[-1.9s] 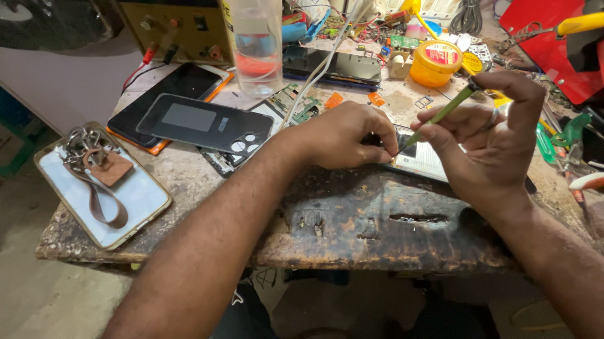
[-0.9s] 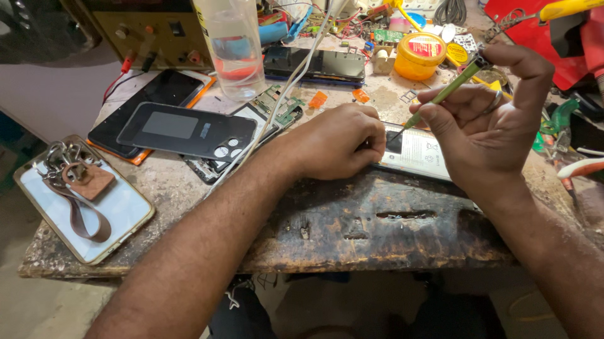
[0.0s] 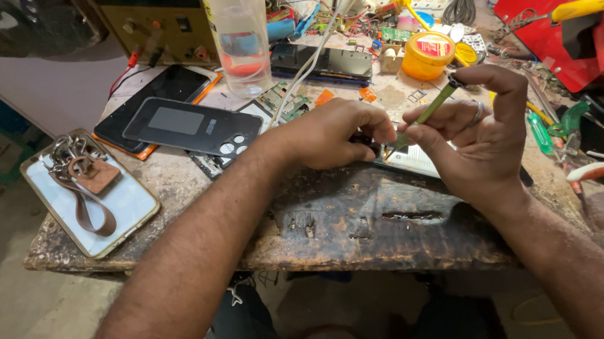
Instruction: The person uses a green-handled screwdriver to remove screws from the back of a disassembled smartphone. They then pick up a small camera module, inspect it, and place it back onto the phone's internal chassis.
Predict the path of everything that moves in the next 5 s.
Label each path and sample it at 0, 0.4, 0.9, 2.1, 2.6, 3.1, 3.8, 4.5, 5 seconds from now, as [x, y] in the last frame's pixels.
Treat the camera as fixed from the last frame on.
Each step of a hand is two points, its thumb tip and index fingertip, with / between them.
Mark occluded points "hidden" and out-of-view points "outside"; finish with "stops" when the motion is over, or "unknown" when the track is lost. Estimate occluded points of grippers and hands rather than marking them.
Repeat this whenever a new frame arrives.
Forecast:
green-handled screwdriver: [425, 115] [421, 118] [419, 118] [409, 118] [410, 117] [414, 115] [403, 127] [412, 57] [408, 59]
left hand: [371, 160]/[388, 139] [361, 166]/[373, 103] [355, 172]/[373, 95] [350, 169]/[361, 83] [352, 167]/[363, 83] [348, 172]/[359, 89] [349, 169]/[360, 85] [362, 175]/[371, 88] [365, 129]/[374, 93]
right hand: [412, 129]/[459, 84] [411, 131]/[454, 88] [409, 132]/[453, 91] [395, 136]/[428, 89] [391, 141]/[426, 85] [401, 142]/[438, 90] [394, 148]/[429, 106] [398, 71]/[433, 26] [398, 70]/[429, 29]

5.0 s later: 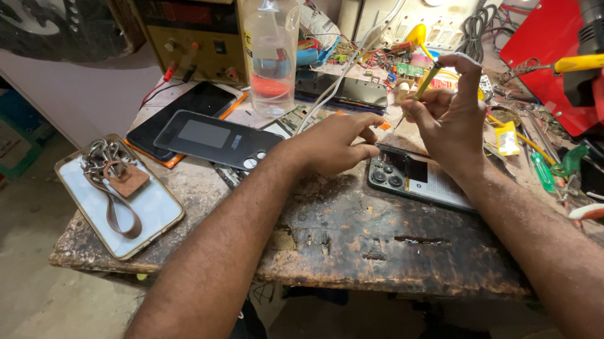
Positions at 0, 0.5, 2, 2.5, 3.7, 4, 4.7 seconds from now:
green-handled screwdriver: [419, 92] [425, 89] [411, 65] [386, 68] [391, 73] [419, 51] [411, 91]
small metal module with a cluster of screws: hidden hidden hidden hidden hidden [392, 52] [363, 97]
left hand: [375, 154]/[384, 121] [372, 149]/[382, 120] [393, 139]/[384, 138] [394, 142]/[387, 140] [380, 126]/[376, 109] [368, 112]/[360, 84] [367, 116]/[360, 80]
right hand: [408, 102]/[440, 67] [414, 96]/[450, 62] [408, 66]/[402, 59] [389, 76]/[386, 62] [396, 70]/[394, 64] [403, 55]/[410, 47] [387, 93]/[396, 89]

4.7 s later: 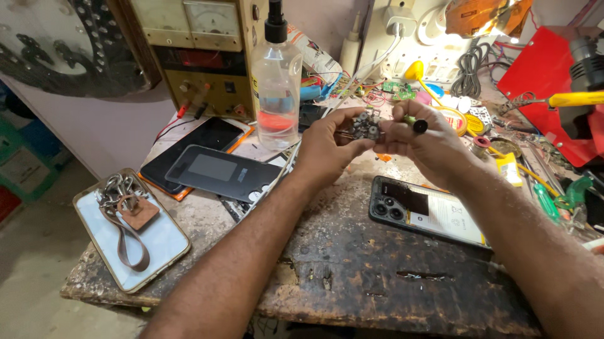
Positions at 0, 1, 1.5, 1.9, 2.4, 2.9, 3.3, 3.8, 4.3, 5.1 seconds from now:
green-handled screwdriver: [412, 121] [406, 128] [402, 132] [403, 133] [408, 151] [438, 118] [397, 139] [407, 130] [382, 118] [421, 101]
small metal module with a cluster of screws: [365, 127] [361, 134] [360, 141] [355, 131] [355, 132] [355, 133] [355, 133] [352, 134] [353, 141] [355, 134]
left hand: [370, 145]/[362, 111] [372, 149]/[364, 119] [362, 141]/[363, 124] [362, 137]/[358, 118] [365, 141]/[365, 126] [360, 137]/[361, 121] [359, 137]/[360, 119] [358, 137]/[359, 122] [358, 142]/[357, 131] [359, 134]/[358, 122]
right hand: [389, 123]/[397, 119] [377, 130]/[394, 125] [373, 127]/[389, 131] [369, 136]/[392, 131] [355, 147]/[365, 143] [403, 126]/[429, 128] [381, 156]/[404, 143] [386, 141]/[402, 135] [362, 120]/[379, 118] [420, 87]/[394, 97]

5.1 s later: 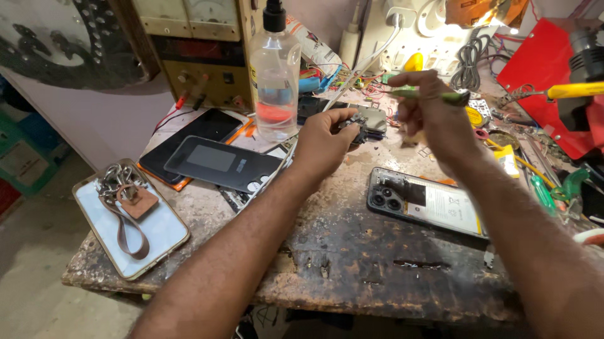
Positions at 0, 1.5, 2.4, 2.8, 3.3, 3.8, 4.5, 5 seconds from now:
green-handled screwdriver: [420, 94] [398, 130] [398, 125] [398, 125] [393, 130] [390, 121] [385, 112] [387, 123]
small metal module with a cluster of screws: [354, 127] [348, 136] stops
left hand: [357, 127]/[357, 115] [348, 132]/[347, 122] [355, 140]/[349, 126] [345, 140]/[348, 128] stops
right hand: [419, 80]/[393, 90] [372, 136]/[374, 134] [372, 130]/[375, 131] [372, 130]/[374, 133] [371, 142]/[369, 138] [366, 129]/[367, 134] [362, 118]/[366, 128] [365, 137]/[368, 133]

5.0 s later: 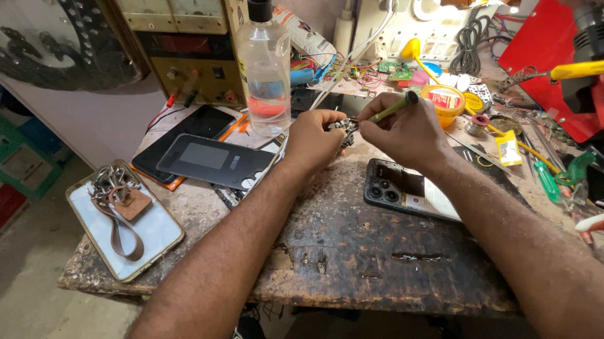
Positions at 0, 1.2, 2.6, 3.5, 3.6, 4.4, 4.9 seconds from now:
green-handled screwdriver: [385, 113] [383, 109] [399, 110] [445, 111] [450, 132] [435, 124] [437, 127]
left hand: [341, 133]/[345, 118] [341, 132]/[345, 120] [347, 152]/[339, 107] [366, 166]/[378, 131] [380, 201]/[390, 140] [372, 211]/[382, 124] [375, 210]/[380, 123]
right hand: [363, 128]/[366, 124] [355, 118]/[364, 125] [388, 125]/[414, 81] [432, 124]/[471, 75] [442, 139]/[476, 100] [425, 129]/[461, 93] [425, 133]/[463, 97]

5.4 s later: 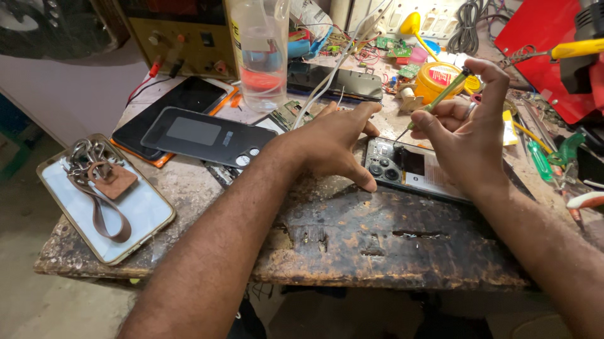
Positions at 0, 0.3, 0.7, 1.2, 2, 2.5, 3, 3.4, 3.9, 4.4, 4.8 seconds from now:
green-handled screwdriver: [434, 104] [434, 105] [428, 107] [420, 107] [421, 107] [427, 104] [421, 106] [416, 113] [410, 111] [408, 109] [414, 112]
right hand: [418, 117]/[464, 71] [416, 118]/[462, 71] [419, 121]/[454, 72] [416, 123]/[440, 78] [406, 123]/[444, 71] [412, 119]/[453, 74] [407, 121]/[446, 73] [416, 106]/[451, 72] [413, 107]/[443, 72] [397, 115]/[429, 77] [403, 120]/[432, 79]

